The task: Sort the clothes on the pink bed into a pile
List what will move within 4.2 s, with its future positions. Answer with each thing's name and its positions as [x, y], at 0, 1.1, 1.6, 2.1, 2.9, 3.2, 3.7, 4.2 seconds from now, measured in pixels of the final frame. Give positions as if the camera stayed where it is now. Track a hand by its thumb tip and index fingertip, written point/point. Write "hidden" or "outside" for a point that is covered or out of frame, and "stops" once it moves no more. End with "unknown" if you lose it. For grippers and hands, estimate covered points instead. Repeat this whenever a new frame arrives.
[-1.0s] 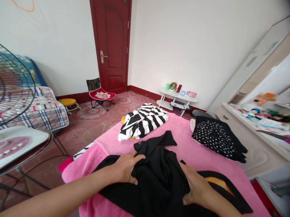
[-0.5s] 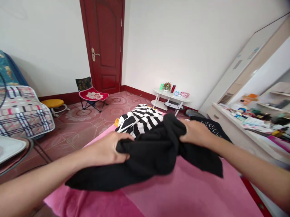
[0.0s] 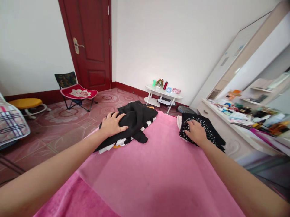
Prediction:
plain black garment: [130, 121] [123, 127] stops
black top with polka-dot sleeves: [200, 130] [192, 166] [159, 208] [172, 215] outside outside outside outside
left hand: [128, 127]/[126, 114] [127, 129]/[124, 116] [141, 189]/[145, 171] outside [104, 206]/[116, 208] [131, 182]/[138, 169] outside outside/[151, 212]
right hand: [186, 129]/[188, 123] [176, 156]/[179, 160] [198, 172]/[196, 168] [173, 157]/[174, 145] unknown

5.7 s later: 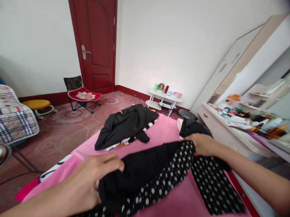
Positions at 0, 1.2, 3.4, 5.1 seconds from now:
black top with polka-dot sleeves: [156, 172] [136, 128] [130, 140] [130, 140]
black garment with white label: [195, 129] [198, 134] [166, 195] [166, 133]
right hand: [193, 149]/[186, 144] [200, 146]/[200, 145] outside unknown

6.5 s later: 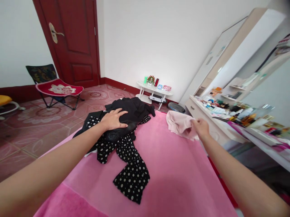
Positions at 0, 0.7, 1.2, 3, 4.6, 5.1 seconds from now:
pale pink printed shirt: [181, 125] [181, 166] [182, 178] outside outside outside
left hand: [128, 126]/[127, 112] [131, 183]/[136, 165] [128, 183]/[132, 173] outside/[132, 187] outside outside/[117, 187]
right hand: [191, 122]/[192, 125] [172, 190]/[171, 176] [174, 192]/[173, 179] outside outside outside

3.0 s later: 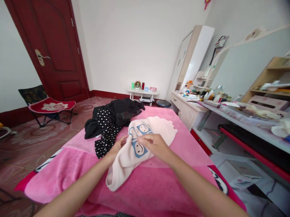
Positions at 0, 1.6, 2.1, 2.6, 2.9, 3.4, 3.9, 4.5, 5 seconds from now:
pale pink printed shirt: [141, 143] [151, 160] [149, 153] [153, 152] [153, 145] [151, 145] [155, 145] [120, 104] [121, 112]
left hand: [133, 149]/[133, 137] [101, 156]/[113, 156] [113, 155]/[124, 139] [120, 151]/[128, 142] [130, 144]/[135, 135] [128, 147]/[133, 142] [125, 151]/[128, 151] [108, 118]/[117, 113] [121, 129]/[125, 121]
right hand: [142, 142]/[138, 143] [189, 159]/[191, 163] [178, 135]/[179, 134] [188, 150]/[187, 148] [168, 132]/[164, 125] [163, 137]/[162, 136] [179, 125]/[178, 126] [144, 122]/[145, 116] [147, 143]/[149, 136]

